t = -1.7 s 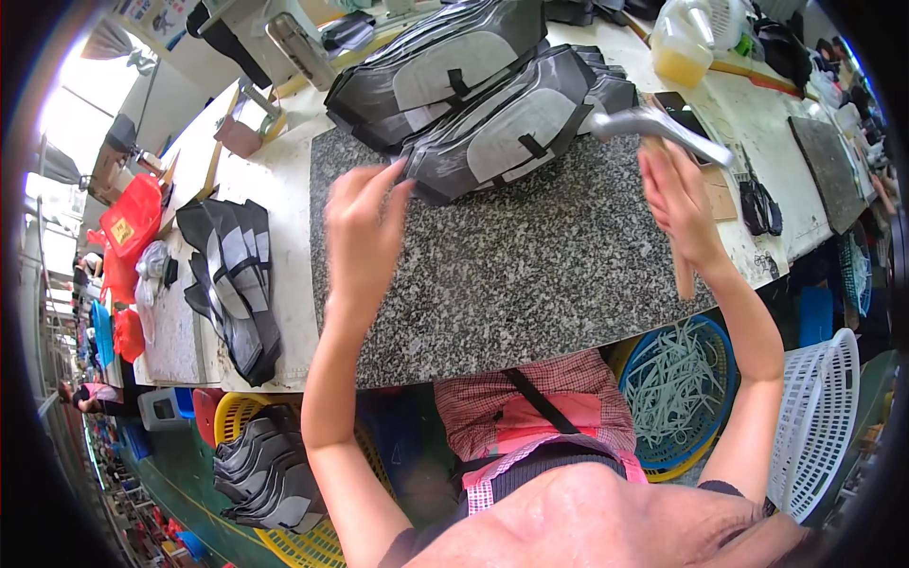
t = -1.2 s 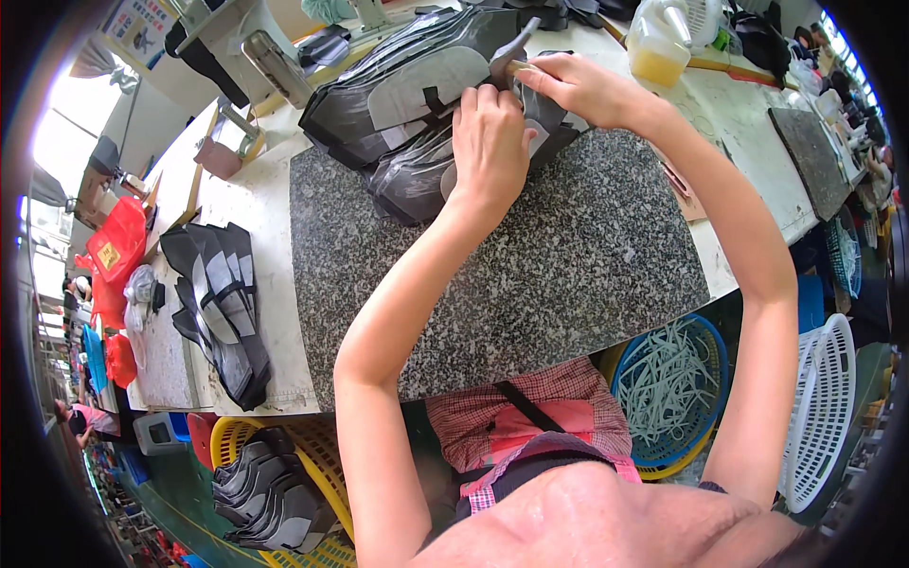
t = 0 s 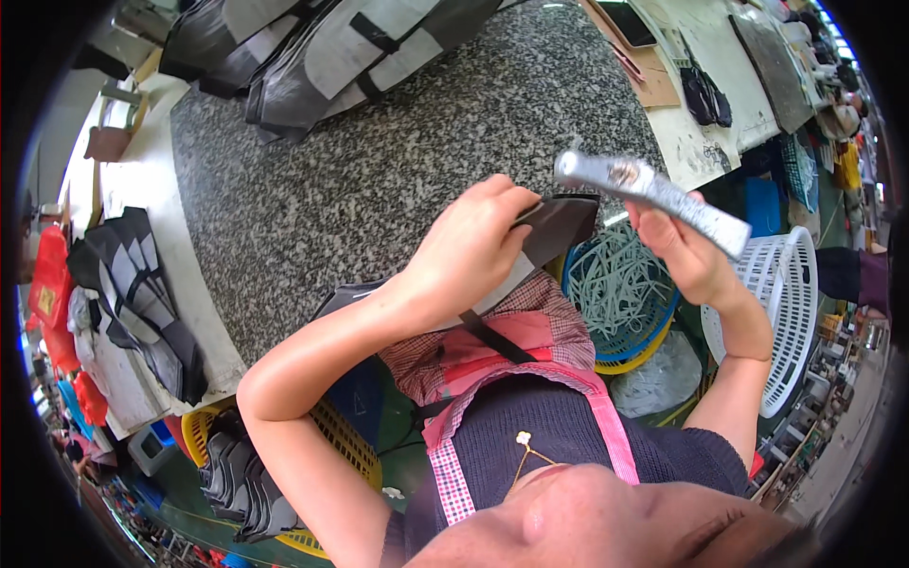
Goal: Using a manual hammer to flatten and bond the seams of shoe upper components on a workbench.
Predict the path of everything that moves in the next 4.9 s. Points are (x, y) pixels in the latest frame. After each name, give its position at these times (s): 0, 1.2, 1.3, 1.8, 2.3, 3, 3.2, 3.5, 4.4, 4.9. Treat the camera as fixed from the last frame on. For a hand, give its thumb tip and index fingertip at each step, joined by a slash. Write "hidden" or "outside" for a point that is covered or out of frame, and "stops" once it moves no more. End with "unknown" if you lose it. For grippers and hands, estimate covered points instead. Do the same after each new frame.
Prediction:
metal hammer with wooden handle: (646, 196) (590, 230) (596, 201) (584, 234) (582, 221) (562, 264) (565, 246) (563, 274) (589, 223) (559, 264)
black and grey shoe upper: (490, 281) (471, 289) (468, 292) (480, 298) (479, 301) (495, 310) (478, 312) (489, 310) (517, 268) (513, 282)
left hand: (528, 237)/(536, 210) (509, 218)/(514, 203) (510, 223)/(511, 211) (503, 237)/(513, 220) (497, 249)/(501, 237) (479, 283)/(484, 265) (474, 278)/(475, 270) (476, 277)/(481, 267) (482, 272)/(499, 241) (486, 268)/(487, 249)
right hand: (637, 220)/(620, 196) (596, 241)/(583, 214) (602, 225)/(598, 210) (592, 241)/(579, 218) (584, 247)/(579, 225) (572, 274)/(561, 252) (571, 265)/(566, 246) (580, 279)/(556, 246) (599, 242)/(584, 212) (571, 265)/(550, 239)

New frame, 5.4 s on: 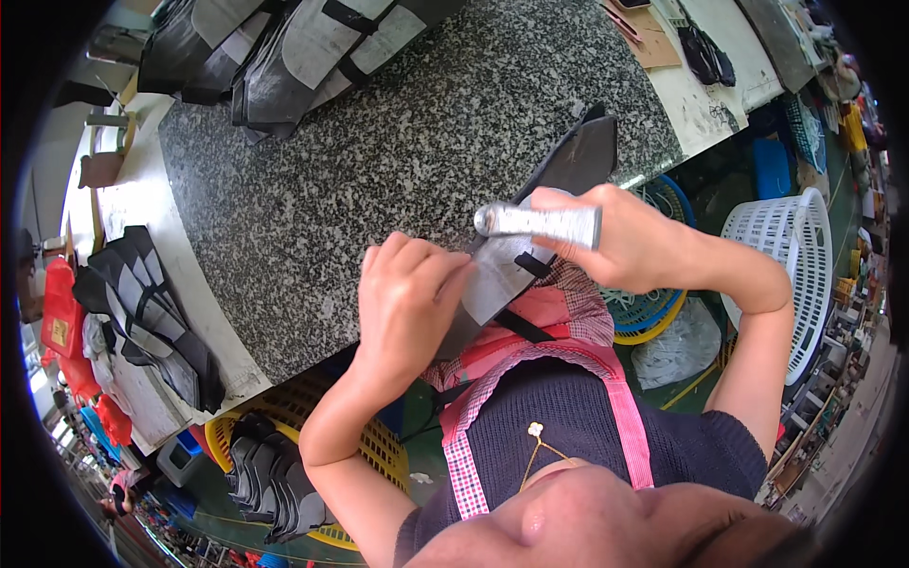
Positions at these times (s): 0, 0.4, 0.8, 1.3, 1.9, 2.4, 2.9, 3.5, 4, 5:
metal hammer with wooden handle: (540, 224) (519, 198) (523, 199) (522, 207) (547, 248) (531, 237) (535, 269) (511, 257) (505, 278) (623, 68)
black and grey shoe upper: (514, 258) (513, 243) (535, 192) (541, 204) (532, 223) (520, 227) (512, 235) (506, 235) (516, 226) (178, 268)
left hand: (464, 277)/(466, 261) (461, 264)/(465, 257) (463, 236)/(460, 227) (466, 244)/(467, 241) (461, 286)/(464, 253) (444, 295)/(450, 269) (443, 303)/(433, 289) (440, 305)/(436, 293) (484, 321)/(482, 296) (215, 299)/(209, 299)
right hand: (563, 249)/(549, 225) (542, 222)/(541, 193) (543, 225)/(547, 199) (535, 234)/(543, 205) (568, 263)/(547, 235) (549, 264)/(530, 238) (540, 289)/(514, 269) (527, 284)/(503, 263) (522, 294)/(499, 268) (617, 36)/(600, 69)

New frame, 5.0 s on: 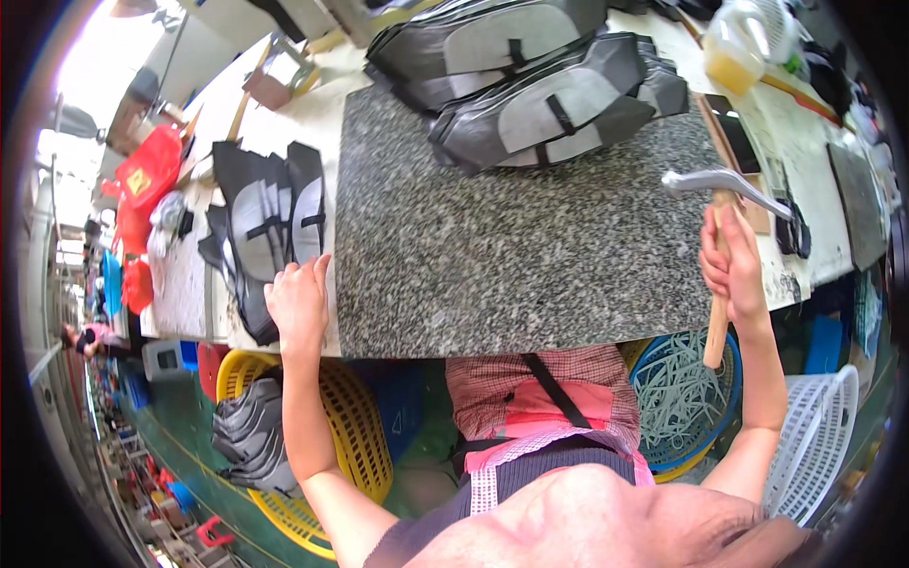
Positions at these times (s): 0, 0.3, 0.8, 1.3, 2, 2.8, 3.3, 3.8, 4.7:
metal hammer with wooden handle: (724, 227) (685, 147) (709, 130) (724, 127) (658, 109) (711, 258) (689, 332) (689, 329) (698, 324)
black and grey shoe upper: (307, 216) (309, 235) stops
black and grey shoe upper: (540, 108) (540, 108) (552, 101) (547, 101) (572, 131) (547, 365) (559, 352) (553, 354) (573, 362)
left hand: (326, 261)/(318, 257) (560, 124)/(543, 98) (609, 79)/(583, 51) (608, 111)/(597, 96) (600, 131)/(605, 123) (601, 347)/(603, 333) (627, 315)/(630, 290) (625, 301)/(630, 293) (605, 325)/(620, 308)
right hand: (728, 201)/(709, 223) (675, 123)/(667, 147) (721, 104)/(706, 119) (735, 109)/(713, 110) (648, 86)/(643, 103) (707, 280)/(681, 282) (683, 346)/(674, 329) (685, 341)/(671, 327) (682, 340)/(677, 296)

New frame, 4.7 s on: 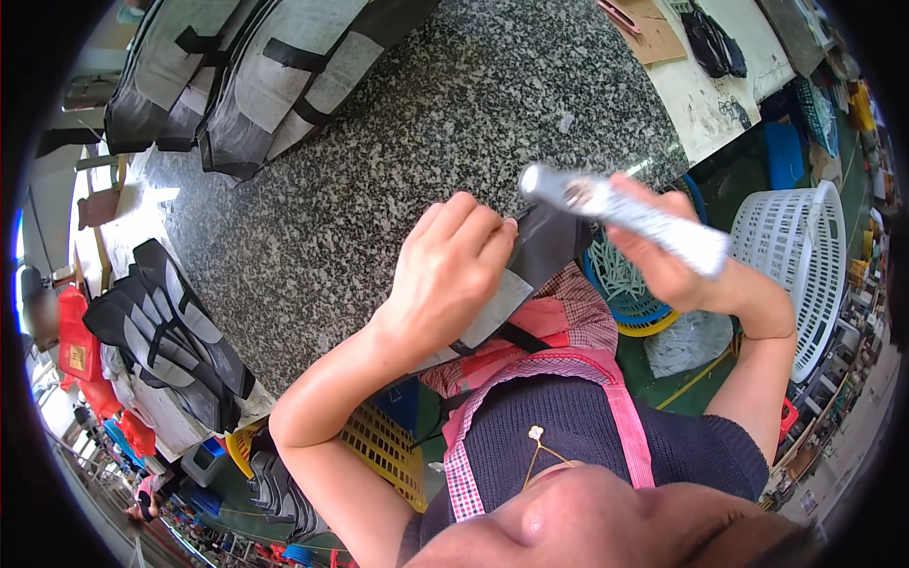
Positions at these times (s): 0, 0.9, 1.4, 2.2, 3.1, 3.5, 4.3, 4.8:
metal hammer with wooden handle: (619, 212) (580, 232) (584, 269) (605, 189) (552, 275) (547, 279) (602, 180) (559, 279)
black and grey shoe upper: (483, 310) (490, 313) (489, 316) (514, 264) (512, 281) (511, 287) (526, 248) (546, 223)
left hand: (498, 254)/(507, 227) (482, 279)/(489, 264) (461, 307)/(480, 284) (489, 247)/(493, 228) (470, 295)/(466, 275) (464, 315)/(467, 281) (479, 296)/(477, 276) (482, 299)/(483, 270)
right hand: (604, 239)/(577, 184) (584, 250)/(567, 225) (573, 293)/(557, 258) (599, 211)/(580, 166) (560, 279)/(547, 251) (565, 284)/(533, 257) (586, 245)/(569, 207) (580, 285)/(561, 251)

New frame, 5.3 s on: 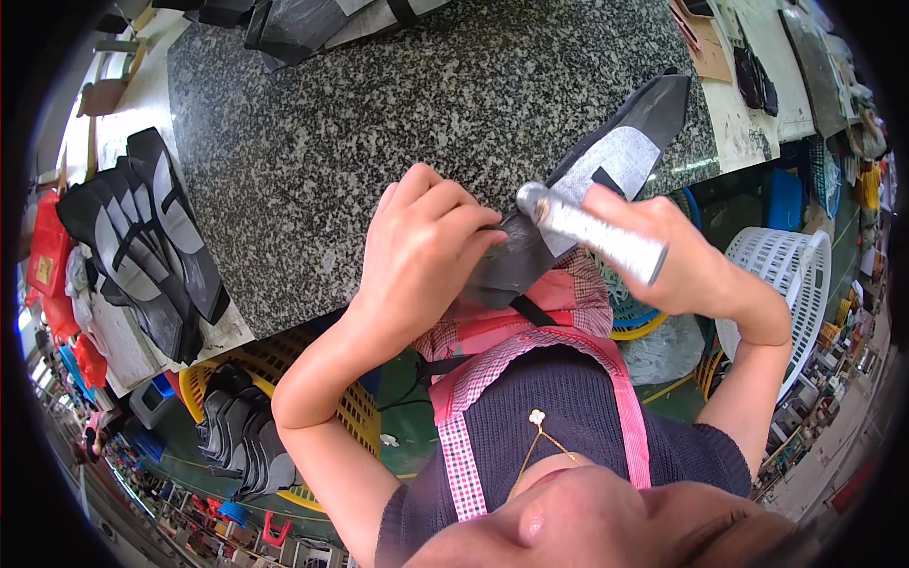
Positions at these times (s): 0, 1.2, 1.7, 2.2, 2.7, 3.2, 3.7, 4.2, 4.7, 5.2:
metal hammer with wooden handle: (588, 230) (580, 249) (557, 232) (767, 150) (653, 10) outside outside (577, 1) (387, 62) (643, 162)
black and grey shoe upper: (589, 182) (583, 191) (591, 173) (422, 85) (171, 221) stops
black and grey shoe upper: (320, 17) (320, 17) (320, 17) (320, 17) (320, 17) outside (177, 65) (206, 155) (83, 441) (486, 271)
black and grey shoe upper: hidden hidden hidden hidden hidden hidden outside (311, 136) stops
left hand: (493, 245)/(496, 219) (478, 275)/(477, 249) (526, 292)/(538, 250) (296, 233)/(278, 181) (299, 50)/(293, 35) outside unknown
right hand: (606, 249)/(595, 216) (574, 274)/(560, 239) (562, 264)/(556, 227) (792, 162)/(736, 141) outside outside outside (558, 8)/(530, 29) (376, 73)/(411, 86) (625, 196)/(609, 162)

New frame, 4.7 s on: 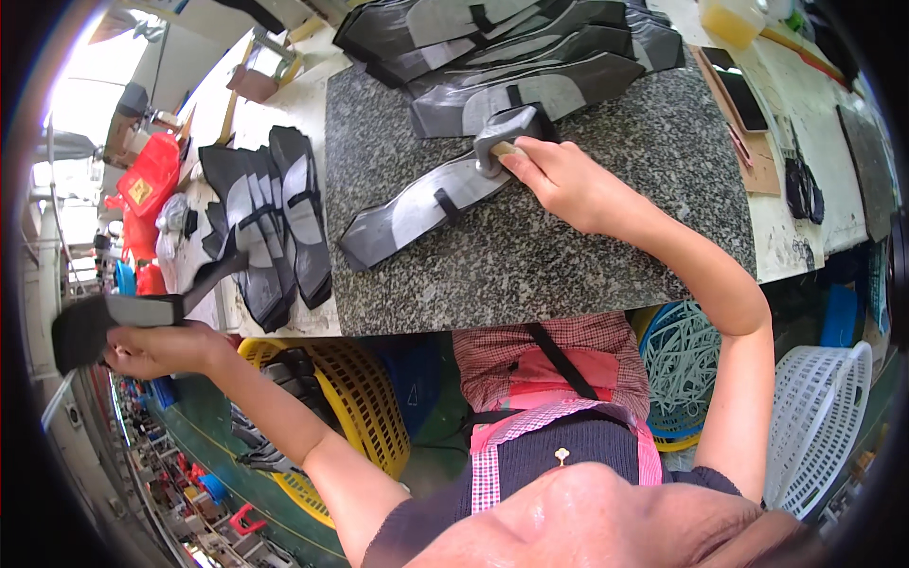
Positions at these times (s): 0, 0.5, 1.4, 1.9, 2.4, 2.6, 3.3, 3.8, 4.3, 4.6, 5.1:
metal hammer with wooden handle: (511, 153) (678, 258) (697, 267) (679, 276) (659, 298) (684, 274) (654, 293) (645, 306) (676, 271) (710, 246) (648, 289)
black and grey shoe upper: (149, 310) (548, 328) (541, 324) (544, 329) (557, 334) (566, 333) (562, 337) (553, 339) (609, 290) (612, 297) (608, 301)
left hand: (124, 309)/(134, 295) (598, 294)/(603, 277) (596, 278)/(611, 265) (602, 281)/(602, 268) (591, 289)/(601, 273) (590, 293)/(596, 282) (569, 309)/(578, 296) (554, 313)/(558, 307) (614, 262)/(616, 252) (597, 284)/(609, 266) (584, 292)/(584, 281)
right hand: (503, 160)/(525, 176) (660, 284)/(654, 257) (692, 279)/(689, 263) (675, 295)/(678, 287) (660, 311)/(657, 279) (667, 302)/(664, 274) (656, 312)/(654, 290) (636, 328)/(638, 298) (674, 286)/(679, 265) (695, 266)/(698, 252) (649, 308)/(647, 282)

